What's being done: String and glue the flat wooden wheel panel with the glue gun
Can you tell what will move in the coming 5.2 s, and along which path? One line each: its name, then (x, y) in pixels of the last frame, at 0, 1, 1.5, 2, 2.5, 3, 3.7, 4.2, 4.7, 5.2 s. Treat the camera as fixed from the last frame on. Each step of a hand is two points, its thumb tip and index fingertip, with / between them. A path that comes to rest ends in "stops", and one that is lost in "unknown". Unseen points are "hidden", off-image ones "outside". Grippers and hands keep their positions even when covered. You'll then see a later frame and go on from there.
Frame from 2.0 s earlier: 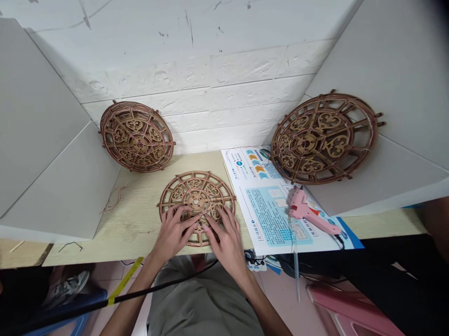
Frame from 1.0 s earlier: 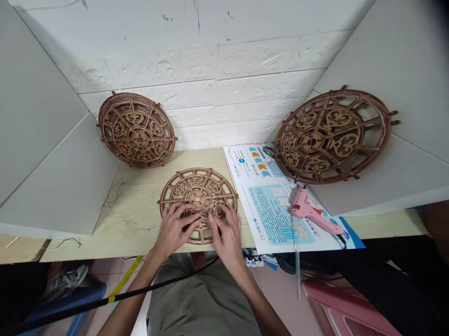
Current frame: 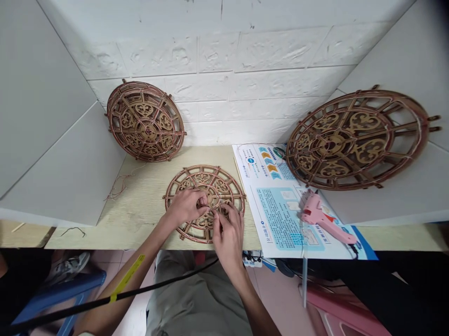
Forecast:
pink hot glue gun: (318, 216) (318, 216) (318, 216) (318, 216) (318, 216) (318, 216) (318, 216) (318, 214) (304, 214) (286, 213)
left hand: (207, 208)/(205, 205) (207, 205)/(208, 206) (186, 209)/(176, 188) (208, 204)/(208, 199) (217, 206)/(217, 202) (211, 201)/(215, 202) (216, 204)/(215, 203) (213, 202)/(213, 204) stops
right hand: (219, 217)/(210, 214) (239, 215)/(227, 213) (226, 237)/(225, 219) (257, 247)/(249, 235) (303, 245)/(298, 236) (225, 205)/(219, 199) (255, 221)/(250, 213) (327, 231)/(329, 214) unknown

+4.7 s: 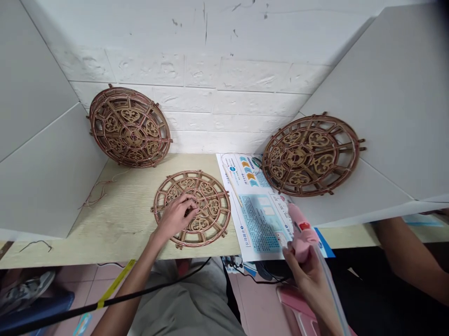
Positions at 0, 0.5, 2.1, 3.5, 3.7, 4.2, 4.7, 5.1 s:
pink hot glue gun: (277, 219) (261, 219) (229, 216) (227, 229) stops

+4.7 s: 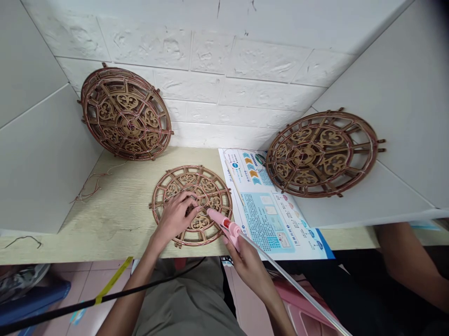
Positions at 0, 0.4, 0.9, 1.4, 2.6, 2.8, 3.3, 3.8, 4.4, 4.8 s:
pink hot glue gun: (227, 226) (227, 225) (226, 226) hidden (289, 214) stops

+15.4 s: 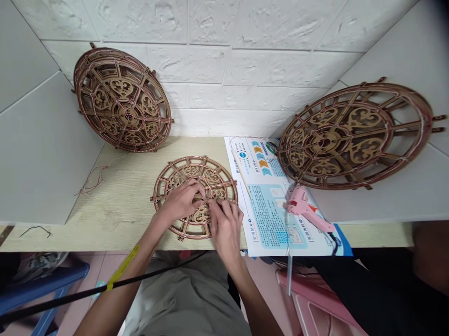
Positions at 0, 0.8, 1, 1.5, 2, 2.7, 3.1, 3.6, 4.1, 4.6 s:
left hand: (200, 201)/(203, 197) (203, 200)/(203, 197) (203, 200)/(203, 197) (200, 199)/(203, 198) (203, 196)/(200, 193) (204, 196)/(200, 193) (212, 195)/(213, 190) (228, 228)/(233, 225) (191, 252)/(191, 261) (160, 235)/(161, 251)
right hand: (216, 210)/(207, 201) (216, 208)/(208, 204) (215, 209)/(208, 204) (215, 210)/(207, 204) (215, 210)/(206, 202) (217, 209)/(207, 200) (253, 213)/(239, 203) (258, 253)/(236, 229) (225, 306)/(198, 259) (230, 276)/(214, 243)

